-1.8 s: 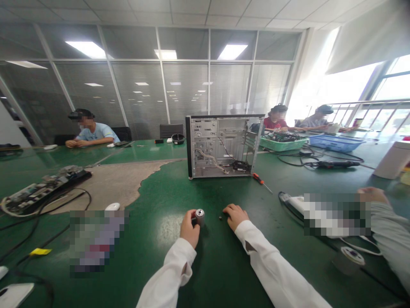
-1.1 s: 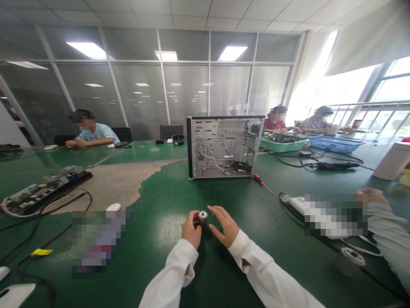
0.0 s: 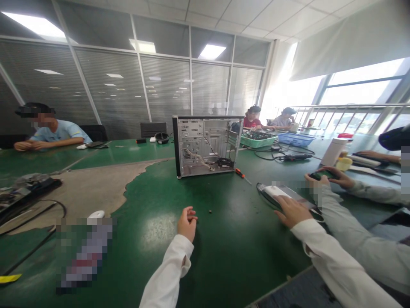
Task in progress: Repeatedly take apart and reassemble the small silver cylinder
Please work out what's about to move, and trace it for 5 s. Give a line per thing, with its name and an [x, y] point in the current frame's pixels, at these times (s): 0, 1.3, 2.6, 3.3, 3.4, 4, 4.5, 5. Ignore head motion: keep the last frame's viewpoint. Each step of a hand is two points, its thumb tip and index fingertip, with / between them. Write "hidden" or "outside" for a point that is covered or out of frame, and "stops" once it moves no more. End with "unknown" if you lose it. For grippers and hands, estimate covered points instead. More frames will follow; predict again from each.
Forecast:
small silver cylinder: hidden hidden [224, 220] [198, 210] stops
left hand: [193, 220]/[193, 209] [192, 217]/[190, 207] [192, 220]/[191, 208] [199, 219]/[196, 209] [199, 219]/[197, 210] [200, 216]/[198, 210] [197, 213]/[198, 212] [194, 212]/[198, 211]
right hand: [275, 212]/[270, 201] [292, 210]/[294, 208] [224, 226]/[221, 207] [203, 222]/[196, 206] [203, 223]/[196, 207] [201, 229]/[198, 203] stops

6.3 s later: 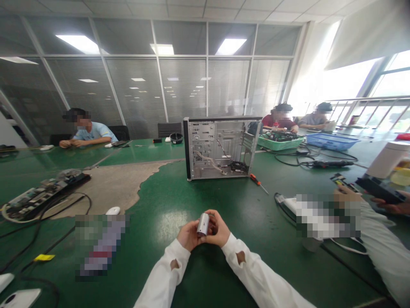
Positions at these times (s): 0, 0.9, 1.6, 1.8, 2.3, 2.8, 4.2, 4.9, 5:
left hand: [199, 221]/[208, 222] [205, 226]/[202, 219] [201, 220]/[202, 218] [200, 221]/[203, 219] [208, 227]/[208, 219] [210, 230]/[202, 218] [205, 229]/[204, 217] stops
right hand: [202, 241]/[206, 215] [205, 239]/[206, 214] [204, 239]/[206, 215] [205, 239]/[207, 214] [207, 240]/[205, 216] [208, 237]/[205, 214] [213, 214]/[209, 214] stops

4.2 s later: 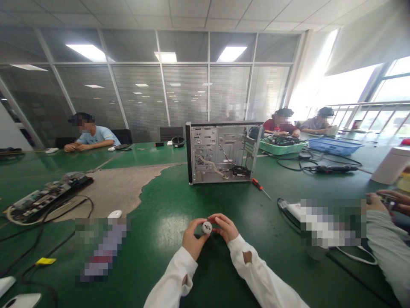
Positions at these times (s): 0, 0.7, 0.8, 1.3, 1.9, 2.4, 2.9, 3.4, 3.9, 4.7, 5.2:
left hand: [207, 234]/[207, 222] [207, 233]/[204, 222] [208, 233]/[205, 222] [209, 231]/[206, 224] [203, 223]/[206, 229] [207, 229]/[203, 220] [207, 236]/[206, 224] [208, 236]/[208, 224] [209, 237]/[209, 224] [206, 233]/[205, 222] [202, 237]/[205, 222]
right hand: [215, 219]/[212, 219] [214, 220]/[213, 221] [214, 220]/[213, 220] [208, 237]/[206, 221] [209, 237]/[204, 228] [212, 238]/[207, 219] [212, 226]/[210, 219] [211, 230]/[208, 226] [212, 230]/[209, 227] [218, 229]/[216, 227] [221, 220]/[221, 216]

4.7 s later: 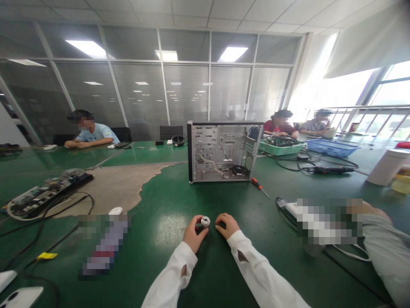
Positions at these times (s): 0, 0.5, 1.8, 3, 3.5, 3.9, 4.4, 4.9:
small silver cylinder: [205, 223] [205, 223] [205, 223] [228, 239] [283, 253] [348, 269] [344, 267] [344, 267]
right hand: [218, 226]/[216, 224] [221, 217]/[220, 213] [221, 221]/[218, 214] [228, 246]/[224, 229] unknown

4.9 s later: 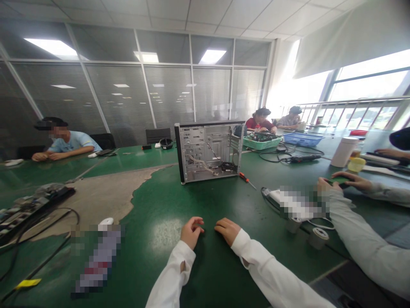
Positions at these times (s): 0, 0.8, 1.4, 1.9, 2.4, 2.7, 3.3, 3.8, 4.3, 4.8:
small silver cylinder: [293, 225] [293, 225] [293, 225] [293, 225] [293, 225] [293, 225] [285, 218] [205, 221] [202, 220] [202, 221]
right hand: [220, 229]/[214, 231] [317, 228]/[315, 221] [317, 231]/[318, 226] [318, 231]/[321, 230] [316, 229]/[317, 225] [297, 222]/[297, 210] [278, 216]/[277, 209] [205, 228]/[201, 210] [207, 232]/[201, 214] [211, 232]/[201, 217]

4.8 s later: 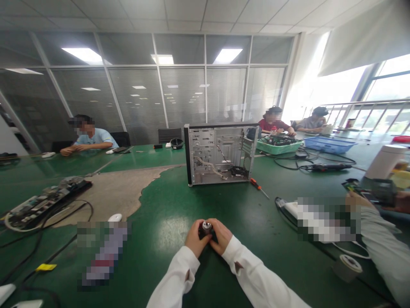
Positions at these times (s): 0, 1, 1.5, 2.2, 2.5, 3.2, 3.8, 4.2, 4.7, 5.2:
small silver cylinder: [206, 228] [207, 228] [208, 232] [208, 232] [208, 232] [211, 228] [215, 223] [216, 221] [215, 222] [208, 231]
left hand: [209, 237]/[207, 223] [209, 236]/[208, 225] [208, 231]/[209, 225] [206, 228]/[210, 228] [205, 227]/[211, 230] [205, 224]/[211, 231] [204, 222]/[209, 231] [204, 223]/[209, 232] [204, 224]/[209, 230] [207, 227]/[206, 228]
right hand: [215, 241]/[206, 224] [210, 245]/[207, 221] [210, 252]/[209, 218] [210, 250]/[209, 221] [209, 249]/[210, 223] [211, 238]/[214, 222] [218, 221]/[213, 225] [221, 217]/[213, 226] [219, 219]/[214, 224] [209, 244]/[213, 220]

